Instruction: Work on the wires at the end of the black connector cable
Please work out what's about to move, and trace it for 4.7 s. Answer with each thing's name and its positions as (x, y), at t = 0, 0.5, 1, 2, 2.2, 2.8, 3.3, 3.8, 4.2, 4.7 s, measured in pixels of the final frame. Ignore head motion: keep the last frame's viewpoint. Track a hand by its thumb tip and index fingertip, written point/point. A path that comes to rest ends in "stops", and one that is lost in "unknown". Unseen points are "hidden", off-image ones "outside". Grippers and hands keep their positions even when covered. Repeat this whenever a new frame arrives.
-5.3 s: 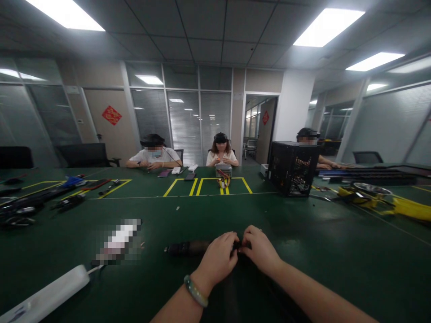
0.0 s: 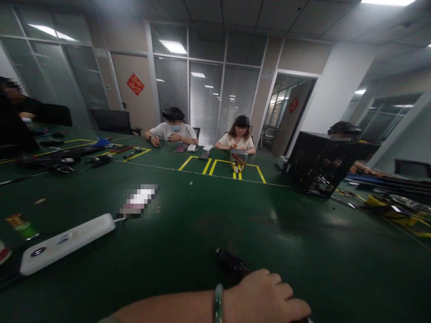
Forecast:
black electric screwdriver with cable: (259, 285) (249, 274) (228, 239) (215, 222) (215, 221) (217, 223) (219, 222) (221, 222) (222, 223) (219, 226)
left hand: outside/(308, 309) (294, 322)/(291, 278) (259, 261)/(262, 238) (239, 232)/(242, 216) (239, 231)/(242, 215) (252, 229)/(252, 225) (250, 227)/(253, 225) (255, 237)/(256, 223) (263, 245)/(262, 223) (249, 230)/(252, 225)

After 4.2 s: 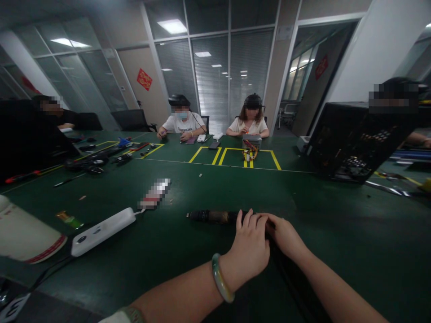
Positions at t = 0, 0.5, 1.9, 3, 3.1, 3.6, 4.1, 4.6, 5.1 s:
left hand: (270, 241)/(269, 219) (256, 224)/(260, 219) (258, 221)/(260, 224) stops
right hand: (266, 223)/(257, 216) (265, 224)/(259, 221) (264, 228)/(266, 226) stops

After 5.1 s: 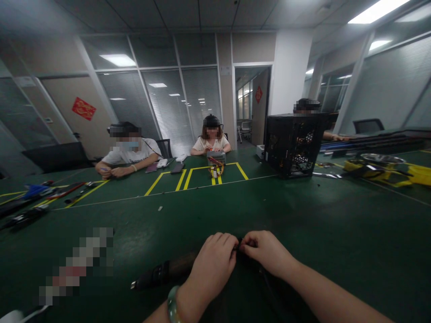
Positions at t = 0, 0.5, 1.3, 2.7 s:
right hand: (243, 247)/(242, 251) (243, 247)/(242, 251) (244, 247)/(242, 250) (242, 242)/(238, 243)

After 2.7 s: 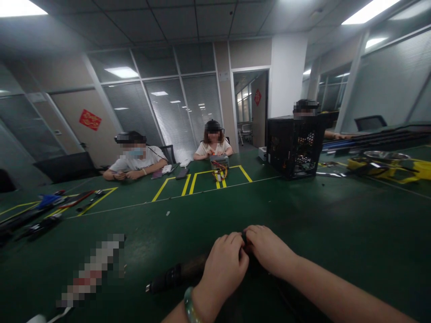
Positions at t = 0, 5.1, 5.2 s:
black electric screwdriver with cable: (199, 265) (218, 299) (211, 279)
left hand: (241, 250)/(245, 250) (269, 307)/(276, 269) (256, 278)/(258, 245)

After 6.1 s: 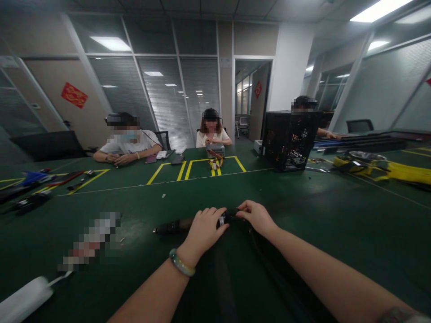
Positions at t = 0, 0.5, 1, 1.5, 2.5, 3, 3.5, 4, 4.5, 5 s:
left hand: (228, 224)/(227, 209) (223, 224)/(223, 211) (227, 218)/(228, 217) stops
right hand: (238, 214)/(238, 210) (238, 216)/(235, 217) (238, 212)/(235, 206) (236, 217)/(231, 209) (235, 216)/(234, 216) stops

